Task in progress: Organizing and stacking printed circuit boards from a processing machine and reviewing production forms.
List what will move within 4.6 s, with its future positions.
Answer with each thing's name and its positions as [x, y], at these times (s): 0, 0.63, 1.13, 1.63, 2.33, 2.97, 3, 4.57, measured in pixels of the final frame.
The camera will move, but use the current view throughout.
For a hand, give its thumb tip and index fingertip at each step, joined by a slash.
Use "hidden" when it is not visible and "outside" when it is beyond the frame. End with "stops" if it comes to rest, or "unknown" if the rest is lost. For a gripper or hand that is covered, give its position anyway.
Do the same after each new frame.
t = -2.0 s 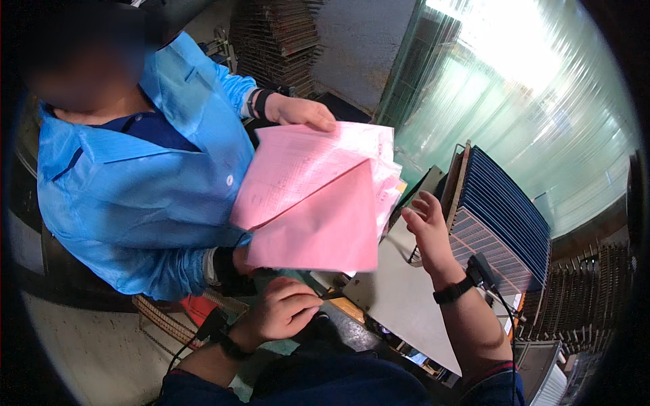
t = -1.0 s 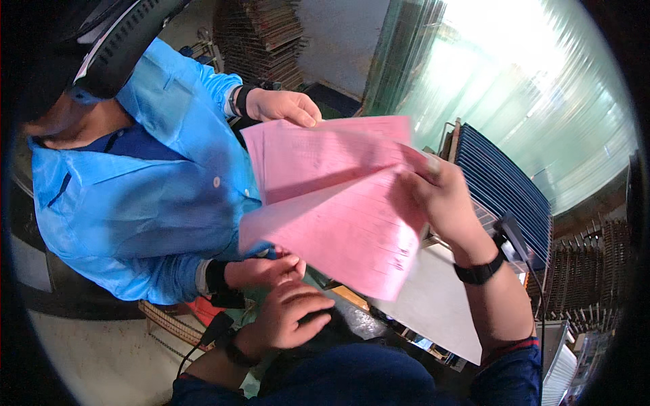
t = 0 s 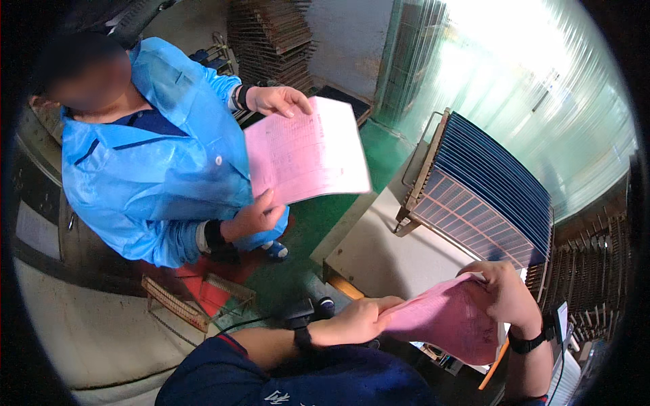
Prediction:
bunch of pink forms in plastic sleeves: [447, 317] [431, 278] [428, 277] [428, 268] [421, 262] [414, 263] [413, 262] [407, 264]
left hand: [396, 317]/[404, 301] [401, 294]/[405, 280] [386, 277]/[393, 276] [376, 260]/[377, 239] [377, 244]/[380, 234] [369, 245]/[375, 236] [369, 245]/[375, 236] [344, 315]/[355, 260]
right hand: [473, 296]/[465, 278] [458, 310]/[463, 298] [465, 304]/[467, 300] [464, 302]/[469, 294] [461, 299]/[464, 292] [468, 299]/[468, 295] [467, 298]/[467, 294] [449, 282]/[440, 273]

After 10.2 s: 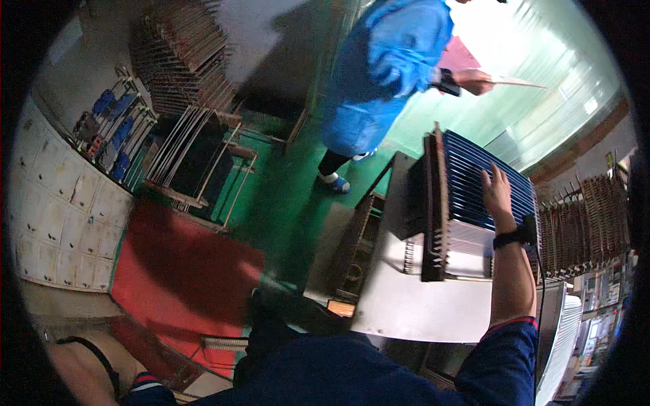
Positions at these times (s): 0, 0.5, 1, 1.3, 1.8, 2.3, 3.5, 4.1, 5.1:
plastic strip curtain: [498, 66] [498, 66] [498, 66] [498, 66] [498, 66] [458, 18] [385, 40] hidden hidden
right hand: [484, 173]/[492, 163] [495, 197]/[502, 189] [488, 205]/[497, 195] [490, 210]/[503, 212] [486, 119]/[487, 116] [458, 57]/[455, 52] [467, 62]/[467, 63] [461, 69]/[461, 72] [429, 29]/[430, 33]

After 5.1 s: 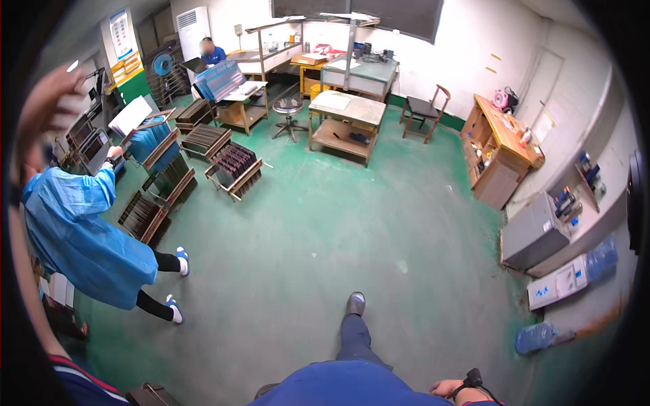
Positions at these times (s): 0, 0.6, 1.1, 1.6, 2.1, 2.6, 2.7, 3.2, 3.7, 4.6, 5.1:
left hand: [69, 111]/[78, 111] [293, 213]/[291, 215] [265, 132]/[264, 134] [261, 110]/[260, 112] [262, 90]/[261, 92] [274, 83]/[274, 85] [275, 82]/[275, 84] [277, 84]/[276, 87] [283, 64]/[283, 66] stops
right hand: [428, 393]/[429, 390] [341, 131]/[340, 129] [370, 163]/[374, 168] [321, 74]/[324, 73] [334, 74]/[340, 70] [333, 77]/[335, 75] [331, 76]/[332, 75] [333, 74]/[333, 75] [353, 57]/[354, 58] [354, 54]/[356, 56] [347, 56]/[348, 55]

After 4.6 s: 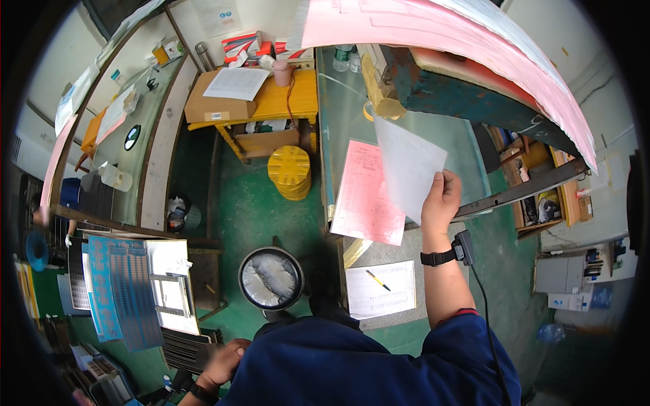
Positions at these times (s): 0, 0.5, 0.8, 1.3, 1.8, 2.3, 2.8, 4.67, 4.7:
white handwritten form: [409, 167] [393, 172] [364, 188] [360, 182] stops
pink form in plastic sleeve: [57, 160] [57, 160] [57, 160] [57, 160] [57, 160] [66, 226] [59, 237] [42, 227] [42, 227]
left hand: [244, 351]/[253, 349] [242, 350]/[254, 346] [239, 343]/[253, 342] [230, 334]/[245, 330] [185, 330]/[196, 326] [86, 270]/[102, 257] [85, 259]/[91, 245] [64, 245]/[69, 231] [64, 245]/[69, 231]
right hand: [439, 174]/[439, 173] [414, 184]/[415, 179] [355, 237]/[352, 227] [322, 193]/[324, 185] [72, 148]/[84, 147] [80, 185]/[84, 180] [84, 197]/[89, 195] [282, 269]/[288, 264] [285, 270]/[292, 265]

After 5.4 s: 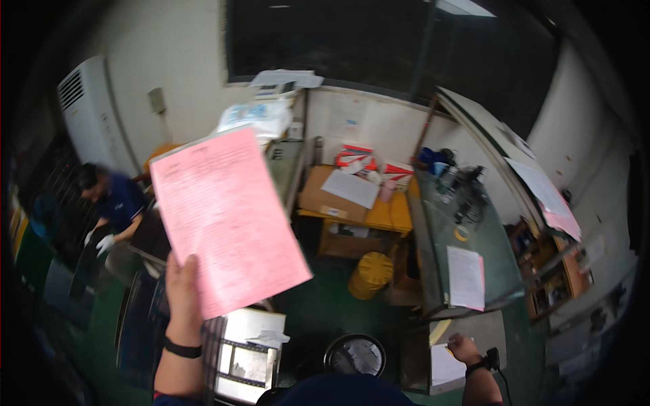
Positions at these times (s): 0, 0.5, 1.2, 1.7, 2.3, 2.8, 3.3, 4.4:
pink form in plastic sleeve: [229, 223] [196, 199] [257, 198] stops
white production form in plastic sleeve: [536, 188] [536, 188] [547, 213] [533, 239] [518, 259] [508, 261] [455, 248] [432, 232]
pink form in plastic sleeve: hidden [564, 213] [572, 230] [577, 241] [570, 243] [559, 245] [547, 250] [533, 257]
left hand: [192, 257]/[192, 243] [151, 206]/[145, 197] [393, 256]/[408, 257] [519, 245]/[511, 237] [498, 265]/[494, 258] unknown
right hand: [449, 345]/[452, 341] [538, 264]/[556, 244] [555, 259]/[557, 250] [536, 302]/[537, 295] [547, 268]/[542, 258] [544, 269]/[539, 259] [560, 265]/[555, 256] [521, 264]/[513, 264]

